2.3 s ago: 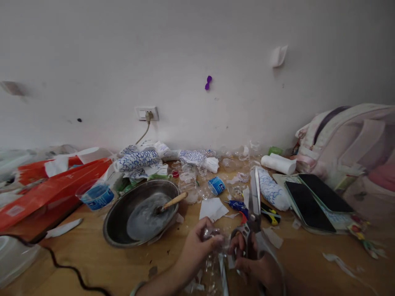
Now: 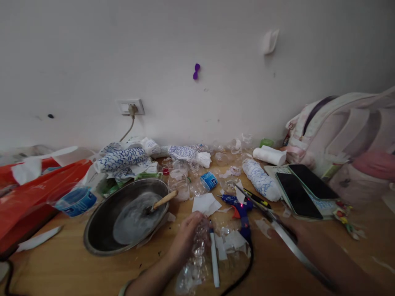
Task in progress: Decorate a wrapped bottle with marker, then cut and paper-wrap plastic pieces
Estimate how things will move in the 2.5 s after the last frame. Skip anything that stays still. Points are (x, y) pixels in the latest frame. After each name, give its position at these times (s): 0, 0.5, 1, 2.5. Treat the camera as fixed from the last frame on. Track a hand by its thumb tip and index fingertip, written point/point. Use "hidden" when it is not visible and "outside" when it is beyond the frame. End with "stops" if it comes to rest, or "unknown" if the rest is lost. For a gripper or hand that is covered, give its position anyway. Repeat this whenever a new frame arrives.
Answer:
large grey-handled scissors: (273, 222) (304, 242) (308, 244) (308, 244)
clear plastic bottle piece: (196, 255) (198, 257) (189, 286) hidden
blue hot glue gun: (241, 210) (241, 210) (241, 211) (210, 217)
left hand: (203, 212)/(206, 227) (205, 217)/(212, 230) (222, 259)/(240, 234) (222, 229)/(223, 226)
right hand: (268, 227)/(271, 234) (321, 259)/(314, 254) (242, 219)/(243, 226) (222, 224)/(210, 211)

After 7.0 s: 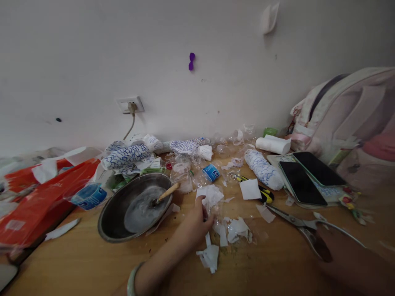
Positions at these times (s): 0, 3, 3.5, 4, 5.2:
large grey-handled scissors: (305, 227) (246, 206) (247, 204) stops
clear plastic bottle piece: hidden (221, 215) (222, 225) (224, 225) (220, 222)
left hand: (215, 214)/(209, 199) (203, 206)/(209, 203) (210, 208)/(211, 213) (214, 215)/(212, 208) (212, 207)/(205, 204)
right hand: (315, 252)/(313, 244) (227, 214)/(229, 222) unknown

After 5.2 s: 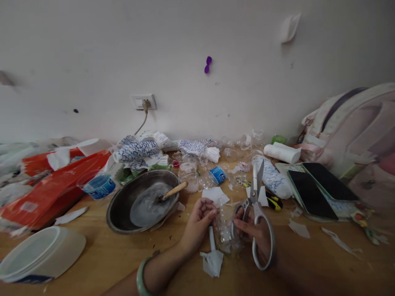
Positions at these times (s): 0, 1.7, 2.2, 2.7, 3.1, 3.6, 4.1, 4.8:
large grey-handled scissors: (255, 207) (270, 198) (270, 197) (270, 196) (270, 195) (290, 187) (281, 188) (276, 189)
clear plastic bottle piece: (226, 225) (203, 193) (192, 179) (192, 181) (199, 187) (200, 229) (203, 212) (206, 194)
left hand: (219, 209)/(212, 205) (199, 203)/(199, 189) (187, 194)/(179, 179) (187, 191)/(180, 180) (197, 199)/(193, 187) (202, 199)/(227, 219) (194, 194)/(213, 203) (193, 191)/(208, 196)
right hand: (234, 218)/(239, 217) (262, 203)/(249, 203) unknown

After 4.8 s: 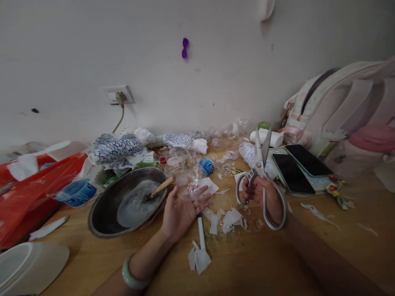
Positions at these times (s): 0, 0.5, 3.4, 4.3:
clear plastic bottle piece: (194, 186) (195, 181) (188, 189) (186, 192)
left hand: (180, 184)/(197, 187) (185, 186)/(192, 183) (182, 191)/(182, 178) (177, 191)/(181, 178)

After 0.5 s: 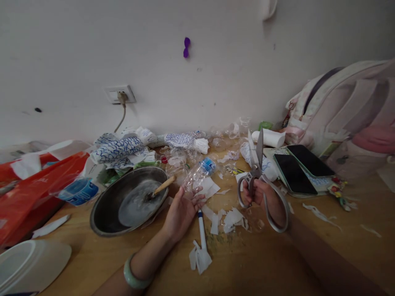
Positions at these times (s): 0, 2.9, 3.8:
clear plastic bottle piece: (196, 181) (189, 189) (187, 192)
left hand: (186, 186)/(194, 183) (183, 190)/(183, 178) (179, 190)/(182, 178)

